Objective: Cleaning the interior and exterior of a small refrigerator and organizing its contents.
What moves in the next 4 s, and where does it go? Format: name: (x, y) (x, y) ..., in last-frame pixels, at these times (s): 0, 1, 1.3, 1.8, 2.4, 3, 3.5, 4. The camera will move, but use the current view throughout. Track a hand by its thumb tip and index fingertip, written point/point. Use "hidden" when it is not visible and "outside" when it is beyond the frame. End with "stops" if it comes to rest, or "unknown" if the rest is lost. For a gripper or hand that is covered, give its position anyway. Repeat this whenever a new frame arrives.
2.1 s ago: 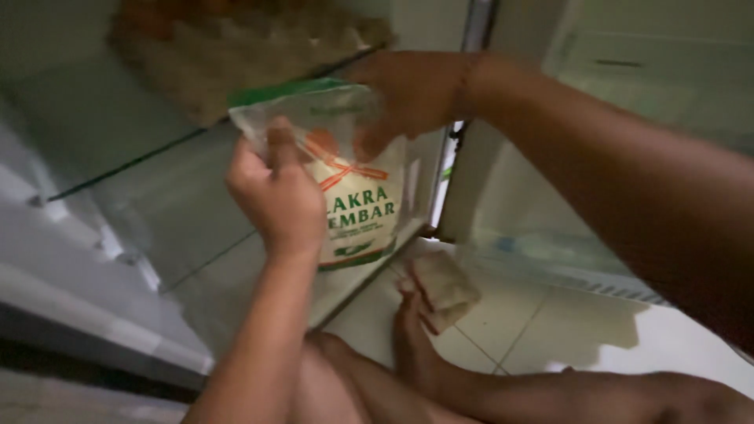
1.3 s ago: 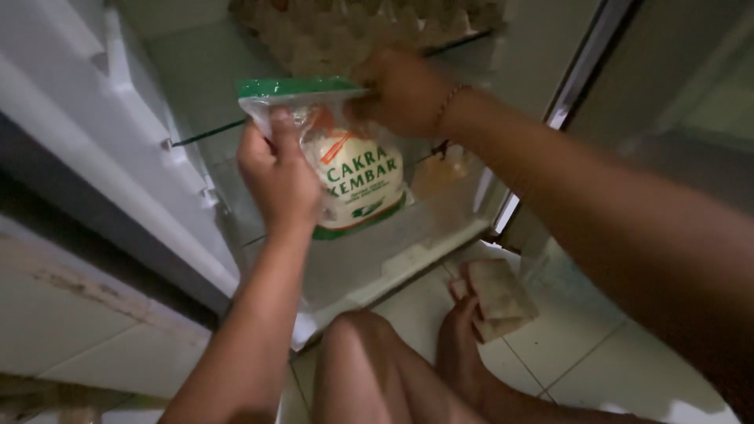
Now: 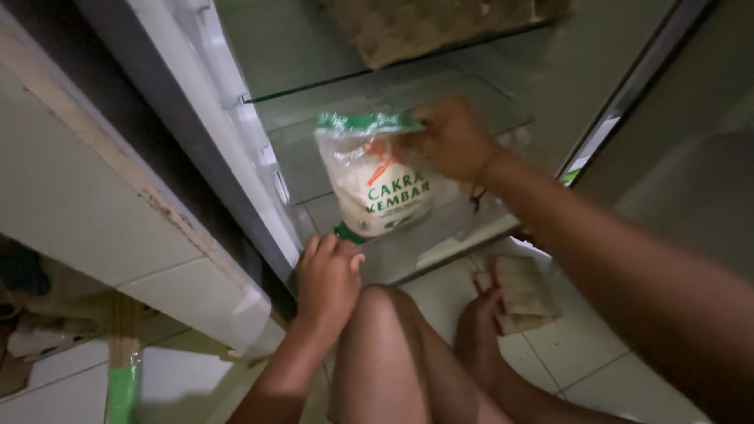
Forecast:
white and green flour bag: (377, 177) (350, 203) (353, 204) (355, 217) (367, 200) stops
clear plastic crisper drawer: (418, 230) (416, 223) (416, 225) (415, 234) (418, 219) (418, 202) stops
left hand: (359, 259)/(352, 253) (382, 234)/(369, 213) (389, 232)/(370, 215) (396, 269)/(376, 237) (395, 274)/(372, 237) (376, 260)/(366, 242) (373, 254)/(374, 238) (365, 229)/(376, 208)
right hand: (399, 145)/(399, 140) (383, 215)/(387, 214) (376, 216)/(378, 220) (376, 223)/(375, 193) (407, 276)/(374, 249) (404, 248)/(381, 242) (424, 237)/(437, 200) (463, 173)/(463, 176)

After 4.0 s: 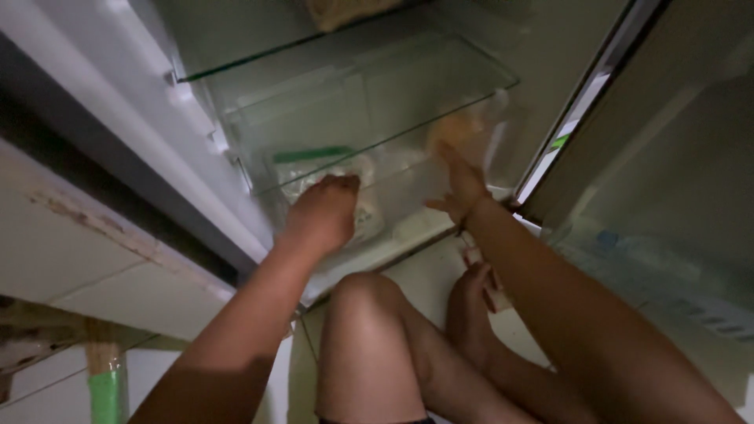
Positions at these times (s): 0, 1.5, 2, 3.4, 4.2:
clear plastic crisper drawer: (389, 183) (402, 163) (402, 163) hidden hidden
left hand: (340, 212)/(351, 188) (388, 197)/(380, 158) (561, 193)/(571, 175) outside outside
right hand: (442, 143)/(445, 146) (445, 181)/(444, 180) (568, 158)/(559, 164) outside outside

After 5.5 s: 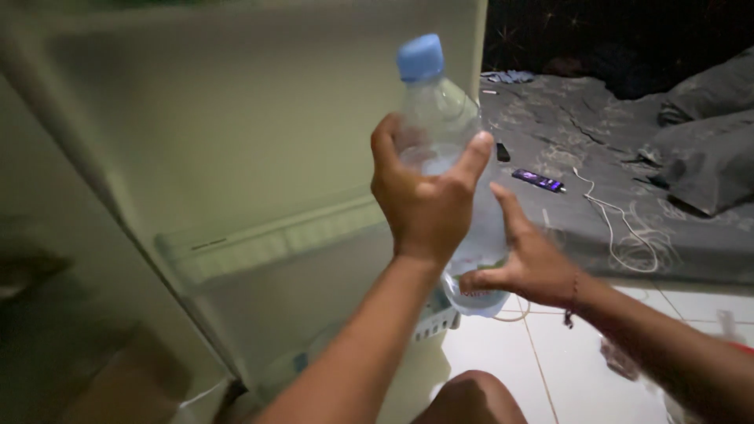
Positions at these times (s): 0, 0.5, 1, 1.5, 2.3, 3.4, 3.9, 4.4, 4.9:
water bottle with blue cap: (457, 188) (360, 180) (307, 138) (320, 174) (325, 223) (364, 183) stops
round red plastic container: (680, 363) (680, 363) (680, 363) (680, 363) (680, 363) (680, 363) (680, 363) (680, 363) (708, 317)
left hand: (485, 136)/(406, 115) (328, 136)/(254, 114) (165, 115)/(177, 129) (221, 168)/(227, 197) (230, 233)/(229, 243) (460, 210)/(456, 197) (641, 262)/(617, 266) (653, 335)/(643, 327) (653, 341)/(644, 327)
right hand: (466, 287)/(487, 186) (394, 249)/(400, 156) (371, 172)/(345, 88) (372, 184)/(340, 130) (376, 211)/(354, 190) (454, 181)/(455, 181) (629, 263)/(644, 262) (734, 354)/outside (732, 365)/(724, 353)

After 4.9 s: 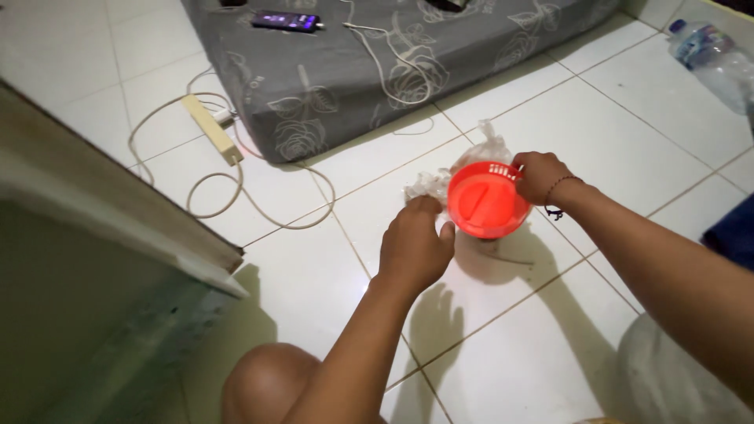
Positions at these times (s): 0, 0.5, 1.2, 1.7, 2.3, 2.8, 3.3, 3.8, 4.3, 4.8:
round red plastic container: (489, 200) (331, 310) outside outside outside outside outside hidden hidden hidden
left hand: (450, 228)/(439, 212) (322, 297)/(288, 270) outside unknown
right hand: (520, 183)/(513, 172) (370, 246)/(365, 241) outside outside outside outside outside outside outside (94, 325)/(74, 289)

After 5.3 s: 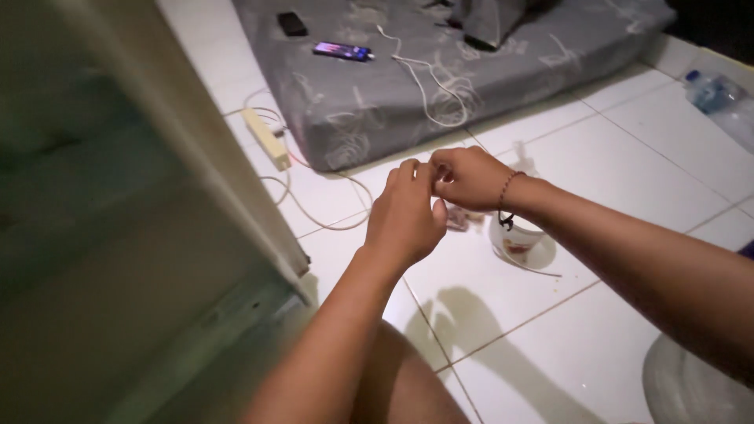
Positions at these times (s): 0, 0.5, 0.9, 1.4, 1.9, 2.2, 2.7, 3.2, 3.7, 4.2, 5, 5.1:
small plastic bag of shallots: (456, 219) (456, 219) (451, 207) (452, 208) (448, 206) (436, 235) (420, 235) (408, 226) (392, 232) (291, 302) outside outside
small plastic bag of garlic: (475, 219) (476, 206) (477, 197) (478, 185) (471, 186) (452, 226) (442, 207) (427, 176) (408, 193) (296, 280) outside outside
left hand: (439, 205)/(433, 168) (445, 212)/(436, 188) (441, 218)/(432, 198) (436, 223)/(428, 204) (435, 225)/(428, 209) (434, 228)/(427, 208) (430, 238)/(410, 209) (409, 205)/(407, 200) (402, 229)/(387, 206) (301, 358)/(249, 289) outside outside
right hand: (436, 186)/(433, 180) (445, 197)/(453, 181) (445, 215)/(447, 193) (457, 212)/(460, 206) (456, 212)/(455, 208) (441, 220)/(439, 210) (415, 207)/(412, 202) (410, 157)/(400, 166) (404, 212)/(387, 203) (323, 257)/(323, 259) outside outside

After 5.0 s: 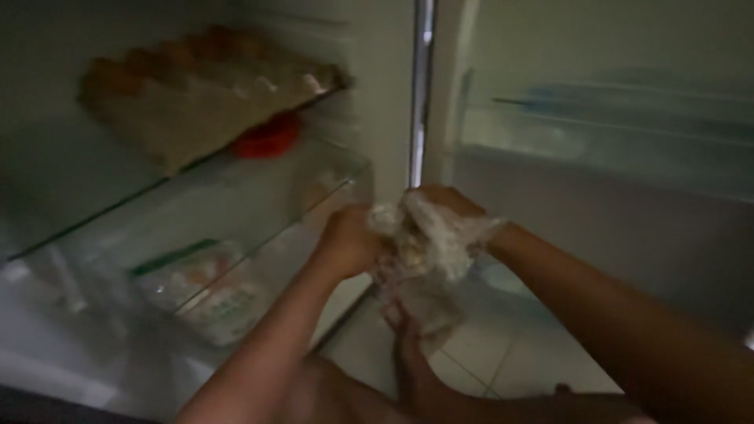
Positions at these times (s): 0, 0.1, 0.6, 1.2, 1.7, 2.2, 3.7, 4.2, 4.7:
small plastic bag of shallots: (384, 241) (366, 235) (352, 234) (444, 255) (474, 260) (473, 262) hidden hidden (489, 253)
small plastic bag of garlic: (434, 239) (418, 228) (406, 223) (476, 261) (547, 252) (508, 248) hidden hidden hidden
left hand: (393, 250)/(384, 235) (378, 242)/(375, 225) (357, 242)/(360, 221) (441, 259)/(443, 235) (463, 262)/(466, 238) (473, 274)/(468, 243) (497, 290)/(492, 266) (510, 310)/(494, 280) (559, 297)/(553, 266)
right hand: (491, 269)/(449, 233) (470, 264)/(424, 226) (446, 238)/(380, 201) (479, 246)/(476, 245) (494, 264)/(492, 261) (482, 266)/(483, 258) (491, 290)/(486, 266) (545, 322)/(545, 277) (589, 309)/(587, 287)

